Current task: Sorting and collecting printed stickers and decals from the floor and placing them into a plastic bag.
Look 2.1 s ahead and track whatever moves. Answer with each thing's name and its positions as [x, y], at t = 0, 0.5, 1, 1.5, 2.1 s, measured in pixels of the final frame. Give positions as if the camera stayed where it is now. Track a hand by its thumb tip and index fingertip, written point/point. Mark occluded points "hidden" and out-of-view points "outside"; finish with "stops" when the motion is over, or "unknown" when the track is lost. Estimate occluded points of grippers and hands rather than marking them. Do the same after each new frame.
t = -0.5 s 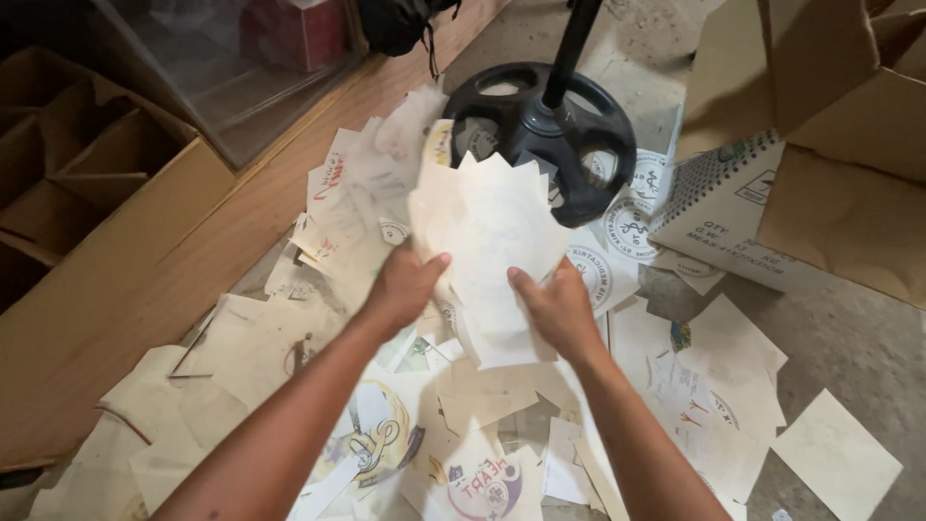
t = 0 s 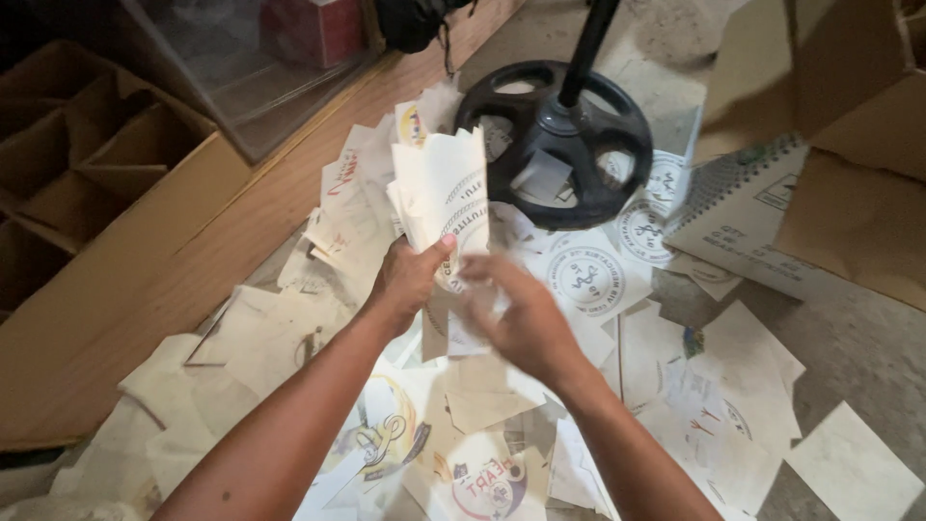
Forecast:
bundle of printed white sticker sheets: [441, 203] [308, 215] [50, 376] outside outside
left hand: [452, 237]/[454, 235] [316, 277]/[304, 256] [48, 502]/[15, 453] outside outside
right hand: [463, 304]/[464, 278] [330, 246]/[326, 230] [122, 445]/[108, 429] outside outside

